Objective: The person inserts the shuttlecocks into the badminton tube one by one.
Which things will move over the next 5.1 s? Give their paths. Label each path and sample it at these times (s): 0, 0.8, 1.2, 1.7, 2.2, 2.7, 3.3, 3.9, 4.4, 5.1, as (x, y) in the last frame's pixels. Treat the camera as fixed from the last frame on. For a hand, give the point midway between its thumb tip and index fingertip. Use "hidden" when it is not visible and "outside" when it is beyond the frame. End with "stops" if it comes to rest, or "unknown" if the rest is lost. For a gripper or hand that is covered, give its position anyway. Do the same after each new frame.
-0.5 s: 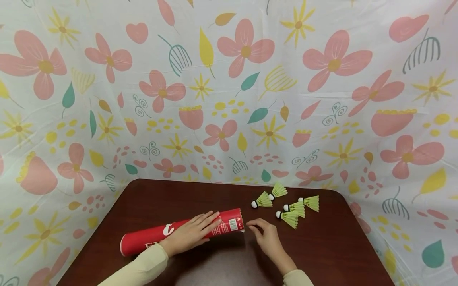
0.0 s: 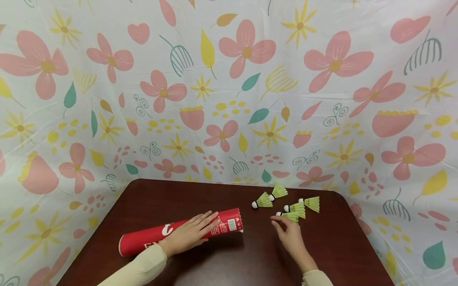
yellow shuttlecock: (289, 216) (289, 216) (287, 218) (287, 220) (282, 219) (271, 216) (258, 216) (247, 220) (245, 220) (243, 221)
right hand: (279, 220) (303, 220) (301, 223) (300, 225) (296, 223) (287, 219) (275, 221) (262, 225) (256, 225) (251, 225)

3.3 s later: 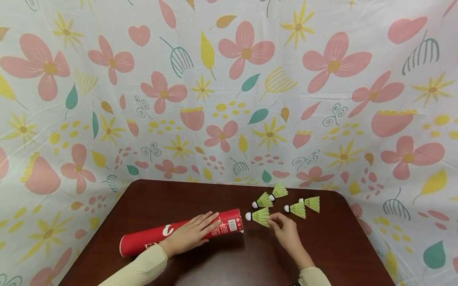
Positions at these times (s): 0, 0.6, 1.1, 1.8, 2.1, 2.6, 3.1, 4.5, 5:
yellow shuttlecock: (258, 216) (247, 220) (245, 219) (243, 220) hidden hidden hidden hidden hidden
right hand: (275, 220) (262, 225) (256, 224) (252, 225) (250, 226) (250, 226) (262, 218) (275, 211) (275, 212)

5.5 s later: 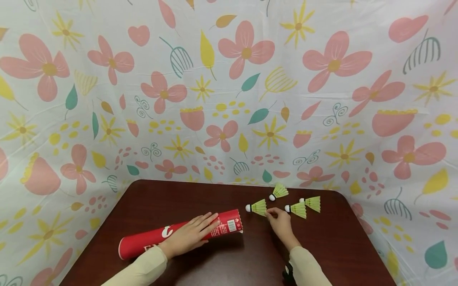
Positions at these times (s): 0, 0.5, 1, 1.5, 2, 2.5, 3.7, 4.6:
yellow shuttlecock: (257, 208) (255, 211) (249, 215) (244, 217) (243, 218) (242, 219) hidden hidden
right hand: (272, 213) (272, 217) (265, 222) (257, 224) (254, 224) (250, 224) (277, 213) (314, 209)

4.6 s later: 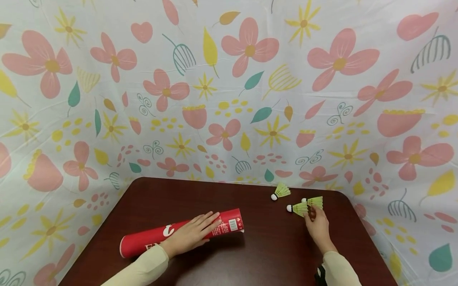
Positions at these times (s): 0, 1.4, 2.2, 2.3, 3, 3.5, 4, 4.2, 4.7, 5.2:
yellow shuttlecock: (298, 209) (291, 211) (264, 213) (261, 214) (249, 215) (246, 216) (245, 218) (245, 218) hidden hidden
right hand: (316, 209) (305, 215) (281, 217) (278, 218) (262, 221) (258, 221) (256, 222) (254, 223) stops

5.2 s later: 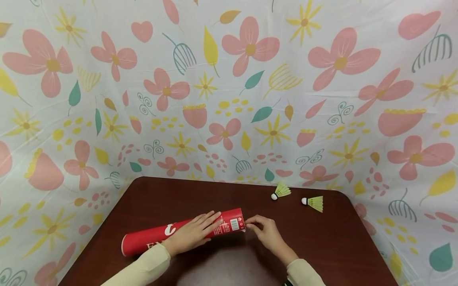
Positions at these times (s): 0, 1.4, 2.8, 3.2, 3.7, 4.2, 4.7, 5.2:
yellow shuttlecock: (313, 203) (313, 203) (309, 205) (303, 204) (288, 201) (266, 204) (253, 213) (245, 216)
right hand: (254, 224) (325, 206) (323, 211) (320, 210) (304, 208) (284, 212) (270, 219) (258, 222)

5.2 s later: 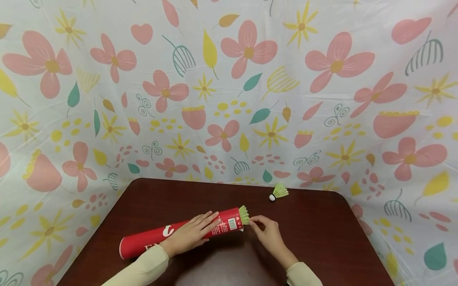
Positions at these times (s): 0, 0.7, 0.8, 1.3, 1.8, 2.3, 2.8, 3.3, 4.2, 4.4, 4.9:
yellow shuttlecock: (278, 192) (278, 192) (278, 192) (278, 192) (278, 192) (278, 192) (278, 192) (278, 192) (273, 197) stops
right hand: (257, 222) (252, 223) (251, 224) (250, 225) (248, 225) (262, 213) (283, 198) (293, 193) (288, 200) (288, 202) (287, 205)

